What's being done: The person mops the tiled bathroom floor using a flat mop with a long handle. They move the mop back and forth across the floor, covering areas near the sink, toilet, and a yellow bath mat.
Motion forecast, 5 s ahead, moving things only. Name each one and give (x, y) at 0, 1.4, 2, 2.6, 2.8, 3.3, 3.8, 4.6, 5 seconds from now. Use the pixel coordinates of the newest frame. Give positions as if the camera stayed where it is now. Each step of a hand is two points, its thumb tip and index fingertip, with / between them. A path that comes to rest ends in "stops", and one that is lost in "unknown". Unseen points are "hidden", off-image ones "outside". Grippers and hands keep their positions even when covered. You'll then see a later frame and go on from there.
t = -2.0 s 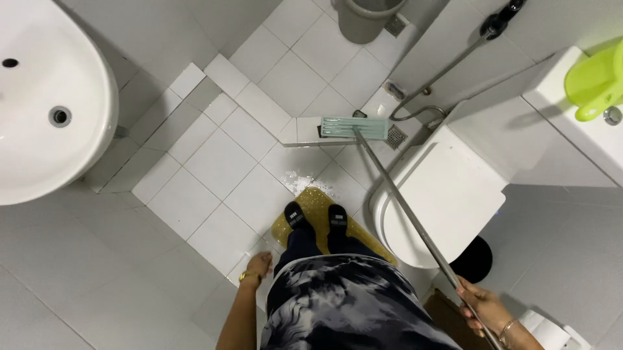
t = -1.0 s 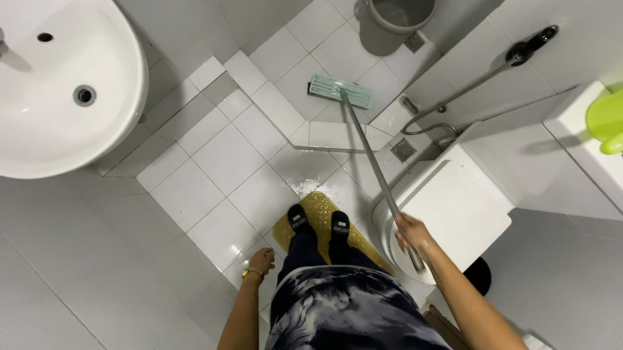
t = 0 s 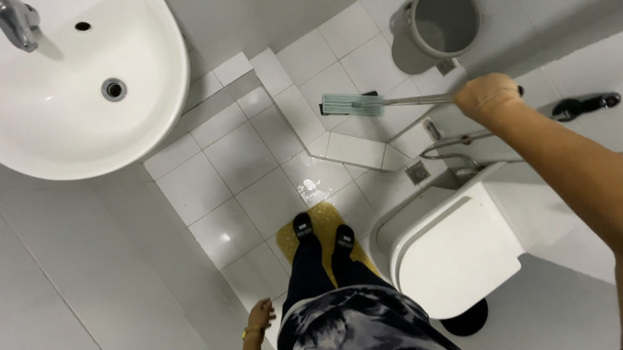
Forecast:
flat mop with teal head and long metal handle: (414, 101) (435, 214) (417, 257) (418, 244) (465, 250) (464, 261) (402, 222) (373, 205) (356, 183)
left hand: (270, 299)/(272, 297) (264, 287)/(266, 285) (293, 269)/(292, 267) (284, 284)/(284, 282) (298, 275)/(297, 272) (295, 277)/(294, 275) (281, 299)/(281, 297) (272, 310)/(275, 308) (271, 295)/(272, 293)
right hand: (484, 104)/(483, 111) (477, 292)/(478, 265) outside/(475, 324) outside/(476, 321) outside/(529, 336) outside/(529, 344) (472, 315)/(462, 283) (451, 280)/(431, 251) (435, 251)/(408, 226)

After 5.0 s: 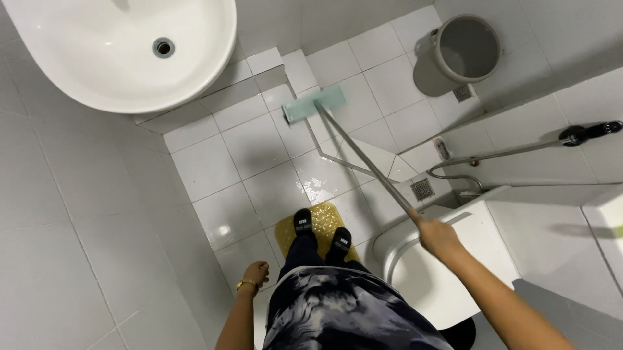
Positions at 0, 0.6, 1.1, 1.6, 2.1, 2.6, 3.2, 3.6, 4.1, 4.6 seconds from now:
flat mop with teal head and long metal handle: (367, 162) (371, 181) (361, 159) (372, 179) (418, 269) (342, 255) (287, 174) (340, 251) (322, 232) (226, 200)
left hand: (267, 263)/(268, 263) (263, 261)/(262, 260) (262, 258)/(261, 258) (284, 302)/(284, 301) (292, 294)/(293, 293) (268, 323)/(272, 322) (253, 346)/(257, 343) (255, 312)/(259, 309) (254, 307)/(259, 304) (248, 338)/(252, 334)
right hand: (433, 234)/(410, 210) (438, 270)/(425, 242) (424, 233)/(410, 214) (428, 243)/(411, 222) outside/(481, 337) (410, 327)/(394, 298) (334, 224)/(322, 203) (402, 333)/(398, 306) (393, 294)/(382, 266) (284, 235)/(272, 217)

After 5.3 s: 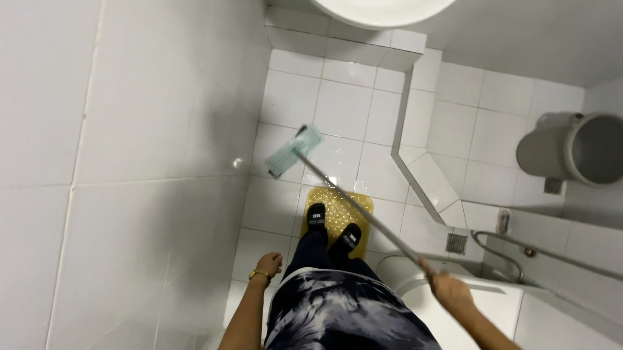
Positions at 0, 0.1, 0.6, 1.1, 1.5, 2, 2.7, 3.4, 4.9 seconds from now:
flat mop with teal head and long metal handle: (357, 207) (352, 182) (338, 117) (342, 215) (319, 256) (423, 188) (390, 176) (325, 228) (385, 240)
left hand: (281, 254)/(284, 255) (278, 260)/(282, 261) (272, 290)/(275, 288) (335, 305)/(339, 309) (318, 315)/(317, 313) (324, 315)/(326, 313) (314, 339)/(316, 337) (313, 341)/(314, 335) (257, 295)/(259, 294)
right hand: (433, 275)/(423, 259) (426, 248)/(419, 226) (417, 147)/(397, 128) (441, 229)/(412, 221) (401, 242)/(395, 242) (537, 220)/(527, 207) (444, 233)/(441, 210) (414, 231)/(395, 214) (403, 331)/(412, 316)

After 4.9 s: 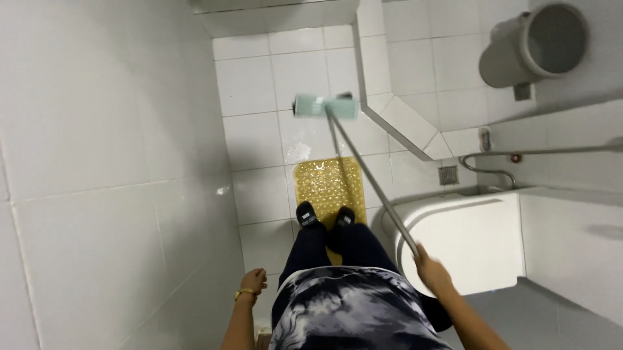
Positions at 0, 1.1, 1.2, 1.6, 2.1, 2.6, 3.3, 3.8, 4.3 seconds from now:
flat mop with teal head and long metal handle: (371, 179) (407, 223) (424, 230) (433, 227) (379, 195) (381, 247) (396, 219) (350, 276) (345, 278)
left hand: (264, 269)/(266, 269) (312, 242)/(309, 240) (309, 235)/(304, 234) (293, 202)/(292, 203) (282, 189)/(282, 191) (306, 206)/(304, 205) (301, 161)/(297, 158) (308, 161)/(305, 162) (287, 187)/(286, 183)
right hand: (412, 256)/(416, 241) (427, 301)/(429, 282) (444, 311)/(445, 292) (420, 290)/(433, 282) (372, 260)/(381, 242) (366, 329)/(371, 315) (356, 273)/(365, 271) (302, 324)/(306, 325) (287, 331)/(298, 324)

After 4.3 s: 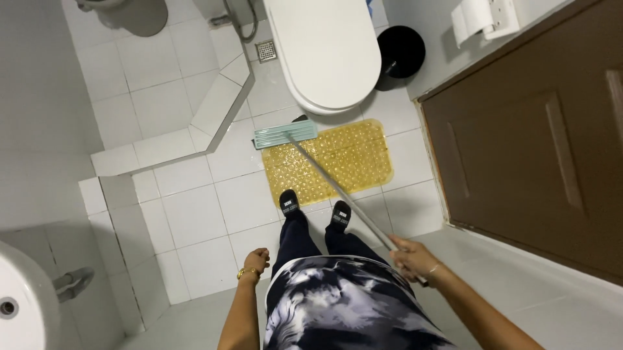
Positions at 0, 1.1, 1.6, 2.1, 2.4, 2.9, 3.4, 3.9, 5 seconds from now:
flat mop with teal head and long metal handle: (343, 194) (376, 218) (316, 205) (299, 191) (280, 180) (298, 174) (273, 107) (222, 42) (198, 61)
left hand: (270, 249)/(269, 248) (267, 244)/(269, 244) (254, 253)/(258, 254) (254, 247)/(255, 244) (251, 264)/(253, 263) (248, 247)/(250, 245) (229, 217)/(231, 216) (272, 209)/(273, 210) (240, 237)/(246, 236)
right hand: (392, 255)/(391, 238) (422, 291)/(423, 264) (375, 272)/(367, 248) (351, 245)/(349, 226) (320, 233)/(324, 212) (350, 226)/(350, 209) (340, 111)/(335, 104) (246, 14)/(253, 19) (224, 1)/(237, 2)

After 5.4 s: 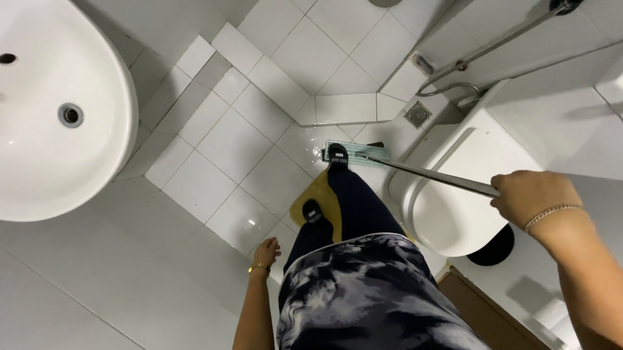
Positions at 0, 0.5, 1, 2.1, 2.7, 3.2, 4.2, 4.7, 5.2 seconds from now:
flat mop with teal head and long metal handle: (424, 173) (414, 176) (415, 162) (398, 191) (417, 145) (406, 175) (403, 184) (411, 171) (418, 223)
left hand: (276, 240)/(278, 238) (279, 239)/(282, 235) (278, 246)/(280, 243) (276, 253)/(277, 251) (304, 228)/(301, 228) (279, 245)/(277, 244) (270, 271)/(272, 269) (292, 246)/(294, 244) (264, 274)/(266, 271)
right hand: (499, 202)/(509, 199) (486, 201)/(495, 201) (486, 186)/(497, 182) (457, 213)/(460, 208) (474, 162)/(470, 172) (464, 195)/(458, 200) (477, 195)/(470, 200) (483, 176)/(480, 178) (494, 306)/(482, 268)

